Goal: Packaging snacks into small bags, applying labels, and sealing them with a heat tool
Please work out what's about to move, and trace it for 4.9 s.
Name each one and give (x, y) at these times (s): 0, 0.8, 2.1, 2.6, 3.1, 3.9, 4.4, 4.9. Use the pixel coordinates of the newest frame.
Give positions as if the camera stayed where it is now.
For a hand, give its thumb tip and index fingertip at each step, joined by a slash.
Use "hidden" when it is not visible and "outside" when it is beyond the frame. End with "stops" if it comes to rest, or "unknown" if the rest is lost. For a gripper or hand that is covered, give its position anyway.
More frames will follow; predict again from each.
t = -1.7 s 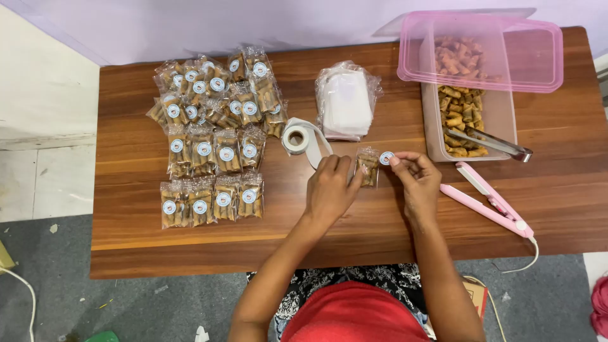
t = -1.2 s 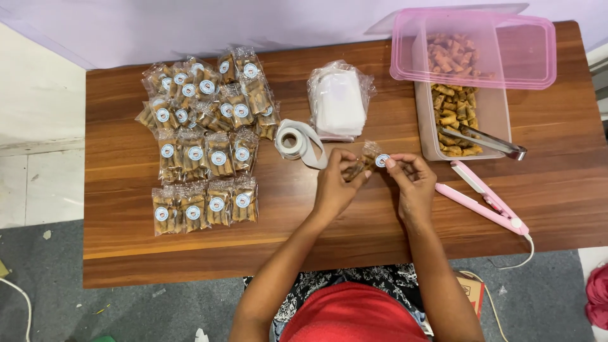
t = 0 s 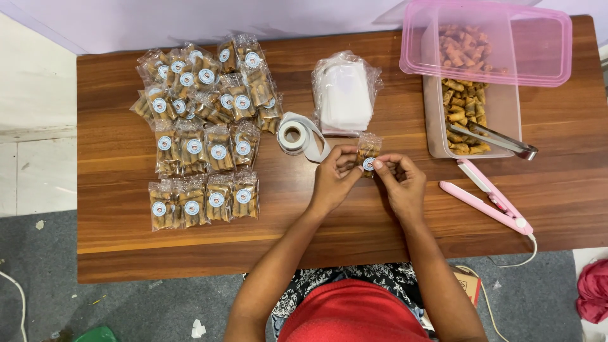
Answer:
filled clear snack packet: (368, 156) (368, 156) (370, 160) (369, 161) (331, 177) (237, 198) stops
round blue label sticker: (369, 164) (369, 164) (370, 165) (367, 168) (329, 179) (235, 203) stops
left hand: (362, 167)/(358, 148) (369, 169)/(358, 152) (367, 161)/(363, 151) (359, 159)/(357, 147) (301, 217)/(299, 206) (251, 239)/(250, 227) (283, 232)/(285, 224) (334, 140)/(332, 118)
right hand: (374, 160)/(379, 156) (370, 162)/(378, 161) (374, 164)/(384, 151) (370, 166)/(382, 152) (334, 176)/(342, 163) (235, 206)/(246, 182) (279, 184)/(282, 170) (375, 112)/(378, 111)

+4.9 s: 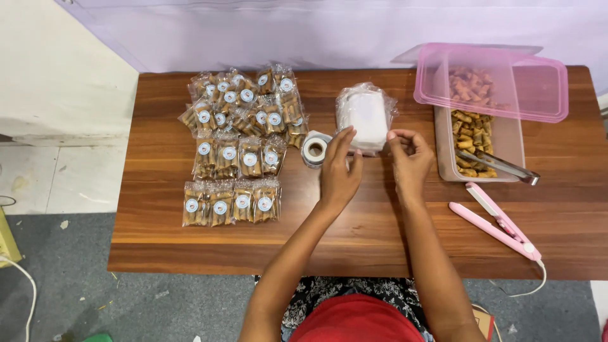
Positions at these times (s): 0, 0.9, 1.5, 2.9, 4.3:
small clear plastic bag: hidden (381, 144) (366, 152) (375, 160) (378, 177)
left hand: (355, 151)/(355, 132) (365, 144)/(365, 125) (358, 142)/(362, 140) (369, 160)/(370, 160) (374, 162)/(372, 152)
right hand: (391, 133)/(394, 132) (396, 133)/(397, 131) (373, 158)/(374, 154) (384, 164)/(383, 177) (400, 171)/(398, 176)

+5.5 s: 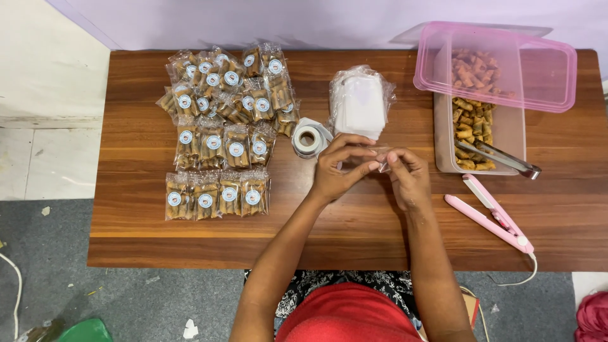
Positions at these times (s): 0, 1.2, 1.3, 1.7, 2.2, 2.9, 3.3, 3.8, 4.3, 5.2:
small clear plastic bag: (374, 160) (376, 153) (377, 154) (375, 156) (380, 152) (380, 154) (378, 155) (381, 153) (385, 155) (417, 153)
left hand: (379, 163)/(376, 152) (375, 157)/(374, 153) (376, 157)/(375, 152) (376, 157)/(374, 150) (382, 156)/(383, 151) (379, 154)/(380, 152) (377, 153)/(378, 153) (377, 153)/(377, 150) (380, 154)/(380, 152) (412, 154)/(411, 152)
right hand: (391, 152)/(385, 154) (393, 155)/(388, 151) (390, 159)/(383, 152) (383, 159)/(379, 148) (385, 160)/(380, 151) (386, 160)/(380, 155) (386, 157)/(378, 154) (421, 150)/(382, 152) (436, 149)/(395, 149) (549, 164)/(606, 158)

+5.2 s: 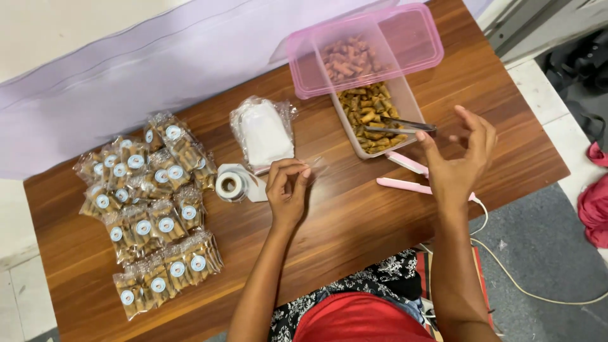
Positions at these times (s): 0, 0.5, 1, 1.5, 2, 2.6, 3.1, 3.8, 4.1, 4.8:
small clear plastic bag: (312, 166) (340, 160) (331, 159) (327, 161) (324, 162) (325, 164) (333, 174) (331, 184) (321, 178) (313, 176)
metal tongs: (402, 126) (403, 126) (422, 121) (415, 120) (409, 114) (423, 120) (403, 167) (387, 170) (371, 173) (369, 167)
small fried snack roll: hidden hidden hidden hidden hidden (385, 117) (355, 176) (341, 182) (327, 184) (319, 180)
left hand: (307, 169)/(306, 167) (336, 160)/(334, 159) (327, 160)/(326, 159) (323, 162)/(321, 160) (321, 162)/(319, 161) (322, 165)/(321, 163) (327, 173)/(327, 171) (329, 183)/(327, 178) (323, 180)/(311, 151) (313, 178)/(302, 148)
right hand: (421, 130)/(459, 108) (410, 131)/(429, 115) (431, 124)/(445, 112) (419, 122)/(434, 115) (408, 116)/(422, 109) (436, 122)/(449, 115) (418, 166)/(421, 152) (397, 170)/(400, 152) (379, 179)/(383, 160) (382, 170)/(388, 157)

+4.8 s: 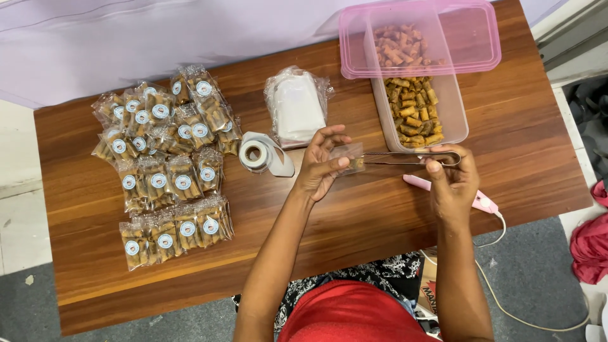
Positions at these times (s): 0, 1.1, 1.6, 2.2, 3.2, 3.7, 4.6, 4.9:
small clear plastic bag: (347, 159) (359, 158) (359, 157) (352, 152) (349, 165) (350, 160) (348, 163) (343, 162)
metal tongs: (409, 159) (387, 163) (387, 159) (386, 155) (373, 161) (386, 162) (384, 165) (491, 177)
small fried snack roll: (358, 162) (342, 152) (339, 150) (339, 152) (332, 165) (338, 159) stops
left hand: (348, 160)/(340, 128) (335, 142)/(348, 127) (338, 150)/(351, 133) (330, 149)/(336, 140) (323, 150)/(337, 147) (330, 159)/(336, 145) (329, 152)/(331, 152) (328, 151)/(328, 151)
right hand: (430, 162)/(437, 151) (410, 170)/(417, 158) (413, 161)/(418, 150) (408, 160)/(414, 150) (393, 159)/(399, 148) (407, 168)/(416, 157) (404, 172)/(409, 163) (472, 177)/(497, 169)

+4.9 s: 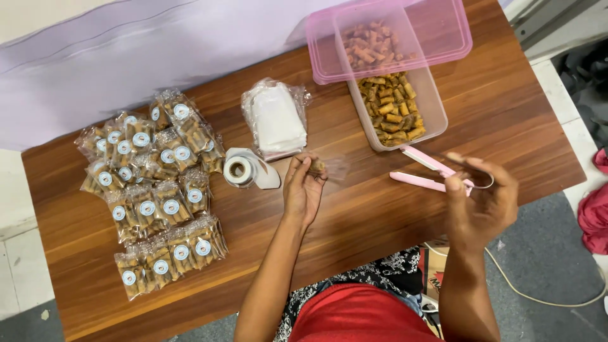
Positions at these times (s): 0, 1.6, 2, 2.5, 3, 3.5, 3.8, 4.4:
metal tongs: (465, 173) (430, 119) (425, 115) (442, 113) (423, 110) (425, 113) (420, 116) (421, 101)
right hand: (449, 173)/(473, 163) (474, 274)/(511, 282) (419, 131)/(444, 117) (434, 122)/(456, 112) (419, 120)/(435, 110) (427, 119)/(441, 112) (424, 120)/(438, 111) (419, 108)/(433, 97)

